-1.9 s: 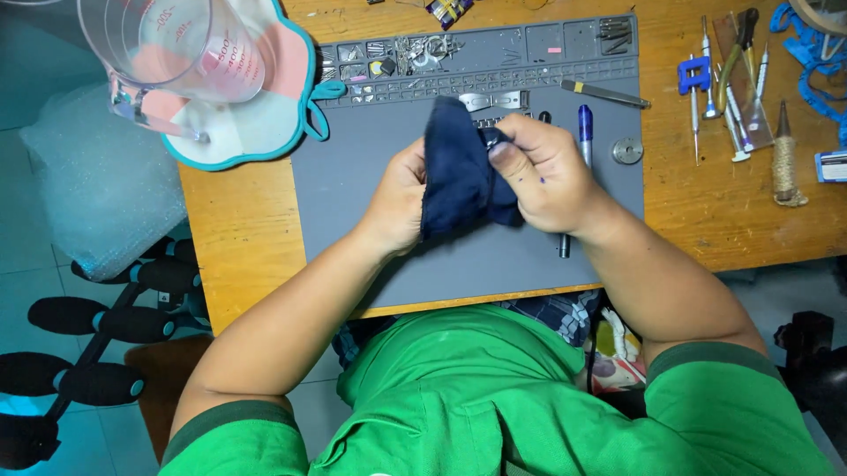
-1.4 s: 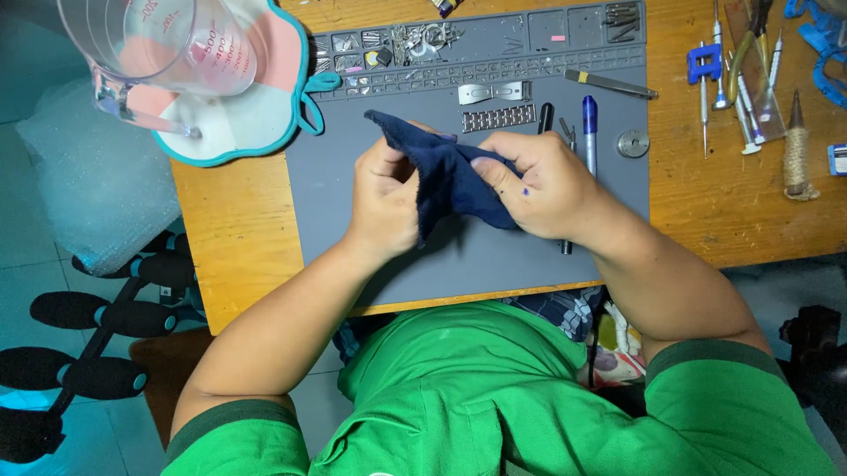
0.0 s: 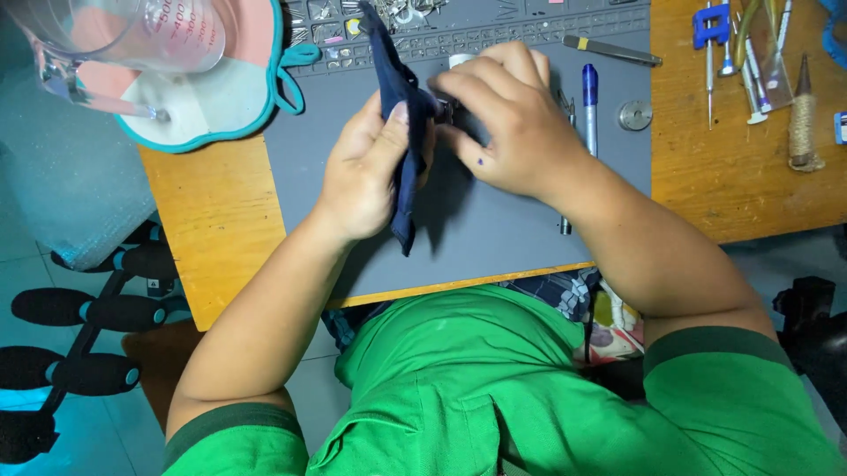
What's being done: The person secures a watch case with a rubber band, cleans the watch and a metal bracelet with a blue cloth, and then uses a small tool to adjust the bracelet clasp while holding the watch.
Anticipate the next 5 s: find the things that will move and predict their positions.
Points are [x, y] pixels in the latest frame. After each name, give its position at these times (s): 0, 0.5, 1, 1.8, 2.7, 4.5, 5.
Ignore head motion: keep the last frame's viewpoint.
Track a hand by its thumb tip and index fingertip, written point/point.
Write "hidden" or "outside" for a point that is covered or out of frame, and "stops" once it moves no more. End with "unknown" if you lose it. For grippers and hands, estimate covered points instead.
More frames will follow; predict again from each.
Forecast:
dark blue cloth: [404, 126] [443, 164] [459, 146] [446, 147] [408, 154] [439, 224] [447, 225]
left hand: [405, 110]/[430, 110] [461, 167]/[459, 185] [460, 160]/[471, 160] [445, 137]/[459, 139] [408, 113]/[432, 127] [420, 168]/[427, 171] [432, 180]/[447, 190]
right hand: [443, 130]/[437, 85] [469, 137]/[468, 144] [478, 124]/[482, 134] [488, 115]/[474, 97] [506, 125]/[478, 89] unknown

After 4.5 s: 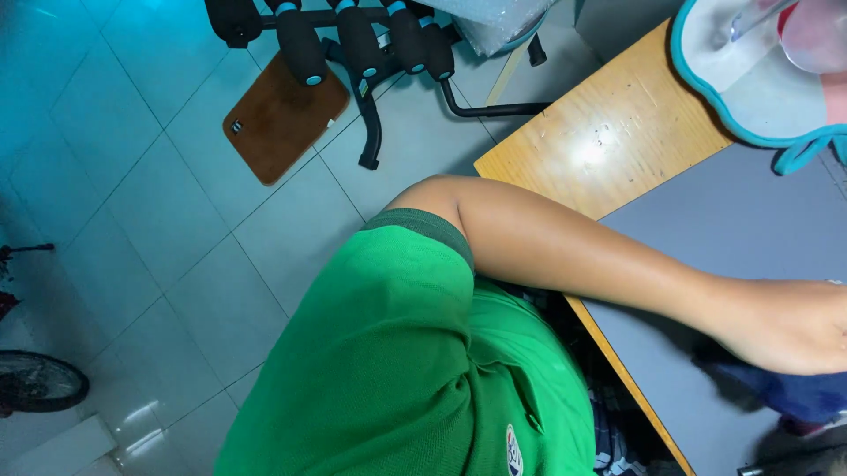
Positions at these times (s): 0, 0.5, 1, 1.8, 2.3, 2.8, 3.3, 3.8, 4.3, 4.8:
dark blue cloth: [787, 391] [822, 415] outside outside outside outside outside outside outside outside

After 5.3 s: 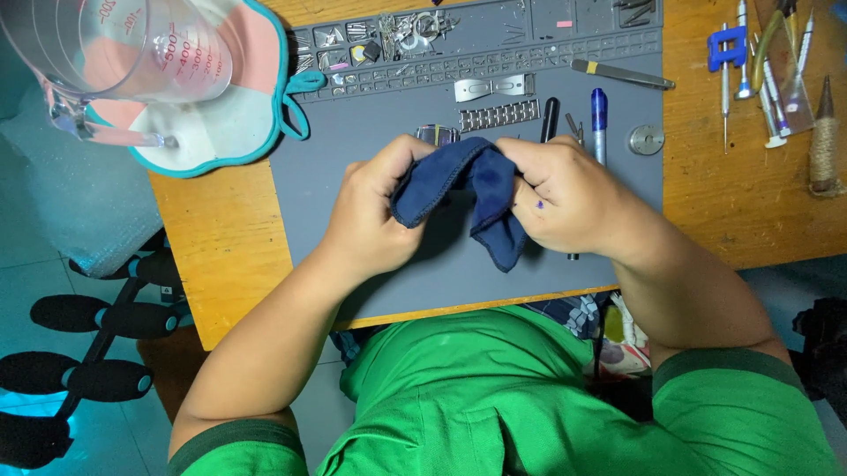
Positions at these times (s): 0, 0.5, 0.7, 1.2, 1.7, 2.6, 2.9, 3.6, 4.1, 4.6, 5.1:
dark blue cloth: [463, 185] [454, 166] [440, 183] [452, 162] [454, 183] [439, 185] [443, 197] [502, 204] [481, 166] [436, 217] [471, 220]
metal link bracelet half: hidden hidden hidden hidden hidden hidden hidden [474, 150] [454, 152] [400, 148] [457, 141]
left hand: [436, 172]/[444, 172] [427, 179]/[426, 181] [427, 172]/[429, 155] [422, 151]/[410, 159] [436, 182]/[431, 169] [424, 178]/[434, 155] [432, 191]/[444, 155] [409, 202]/[418, 166] [457, 179]/[456, 179] [373, 107]/[417, 110] [449, 206]/[488, 148]
right hand: [480, 170]/[501, 205] [510, 149]/[495, 170] [489, 180]/[501, 157] [511, 152]/[499, 127] [486, 188]/[472, 136] [496, 161]/[509, 179] [479, 186]/[476, 187] [482, 188]/[514, 192] [449, 208]/[507, 211] [458, 260]/[473, 198] [452, 209]/[470, 175]

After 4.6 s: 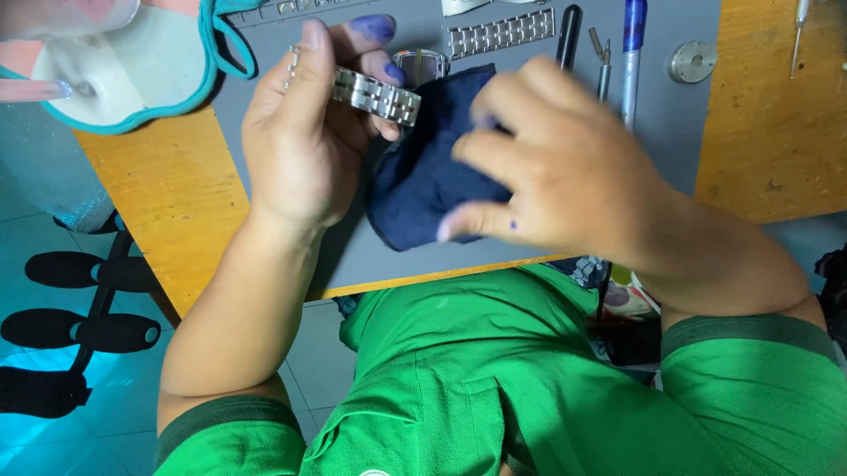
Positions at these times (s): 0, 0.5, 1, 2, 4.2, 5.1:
dark blue cloth: [430, 165] [478, 161] stops
metal link bracelet half: [364, 93] [443, 79] [517, 66] [502, 97] [487, 11] outside
watch case with rubber band: [421, 66] [417, 70] [414, 74] [406, 94] [437, 51] [433, 28]
left hand: [313, 34]/[386, 33] [429, 181]/[484, 91] [418, 93]/[385, 54] [438, 114]/[416, 65] [454, 61]/[459, 53] [451, 33]/[458, 35]
right hand: [446, 243]/[466, 157] [437, 178]/[460, 129] [496, 68]/[484, 55] [474, 96]/[471, 74] unknown

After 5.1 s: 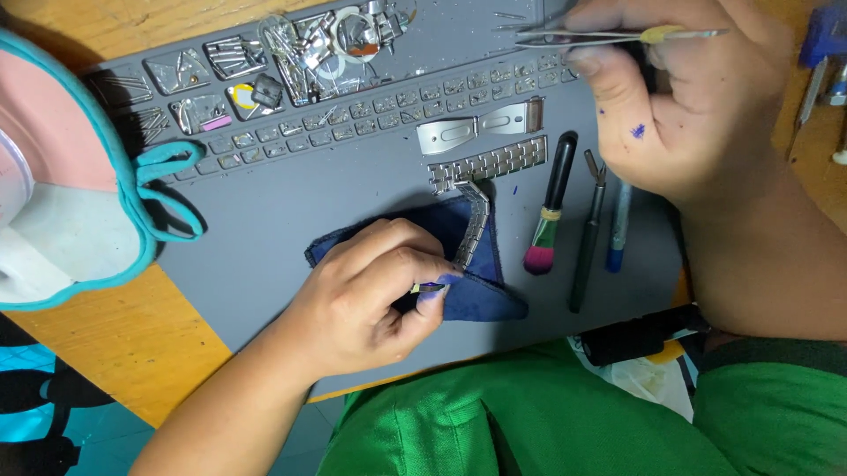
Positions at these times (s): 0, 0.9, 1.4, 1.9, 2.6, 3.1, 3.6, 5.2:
metal link bracelet half: [475, 222] [475, 228] [476, 238] [472, 270] [475, 285] [465, 287] [458, 289] [448, 304]
watch case with rubber band: [423, 287] [426, 291] [427, 298] [424, 309] [419, 309] [412, 310] [409, 310] [405, 320]
metal tweezers with yellow band: [619, 36] hidden hidden [576, 195] [552, 420] [519, 410] [505, 404] [493, 387]
thin metal pin: hidden hidden hidden hidden [480, 349] [461, 339] [456, 333] [450, 320]
left hand: [444, 285]/[449, 273] [444, 287]/[450, 277] [447, 296]/[452, 283] [441, 314]/[445, 316] [443, 323]/[440, 310] [440, 326]/[436, 311] [438, 324]/[434, 312] [426, 332]/[427, 324]

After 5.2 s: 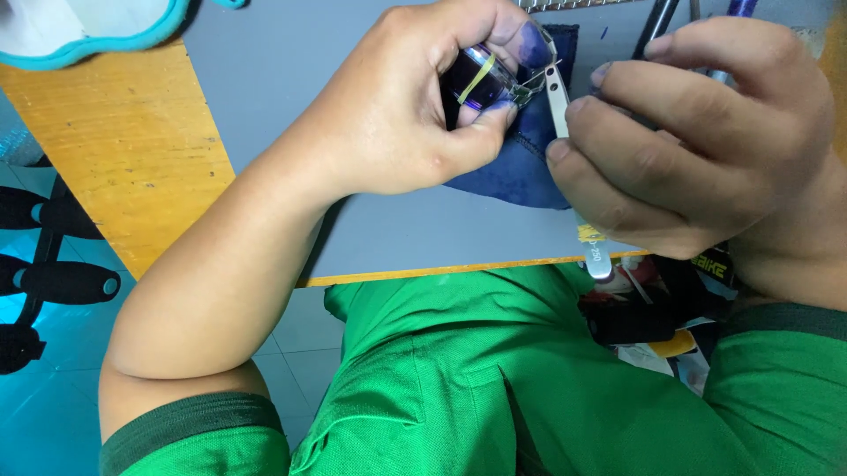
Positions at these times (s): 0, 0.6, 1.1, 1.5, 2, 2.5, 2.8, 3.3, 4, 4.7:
metal link bracelet half: [541, 53] [542, 57] [532, 66] [538, 75] [550, 68] [553, 82] [550, 82] [551, 81] [547, 82] [559, 81]
watch case with rubber band: [479, 79] [474, 71] [466, 56] [472, 63] [485, 63] [483, 75] [482, 78] [483, 78] [483, 75] [491, 61]
metal tweezers with yellow band: [576, 172] [736, 148] [746, 78] outside outside outside outside outside outside hidden
thin metal pin: [541, 73] [534, 57] [528, 45] [523, 34] [534, 39] [532, 53] [529, 57] [531, 57] hidden hidden
left hand: [497, 111]/[510, 78] [503, 101]/[514, 66] [521, 80]/[518, 49] [525, 89]/[520, 63] [535, 94]/[525, 69] [532, 100]/[522, 79] [531, 97]/[517, 82] [532, 96]/[522, 86] [532, 92]/[522, 75] [525, 87]/[520, 45]
right hand: [589, 158]/[556, 144] [722, 149]/[691, 76] [532, 156]/outside [521, 118]/outside [541, 107]/[566, 37] [529, 126]/[544, 28] [542, 119]/[538, 28] [542, 124]/[544, 28] [543, 114]/[528, 52] [526, 112]/[559, 36]

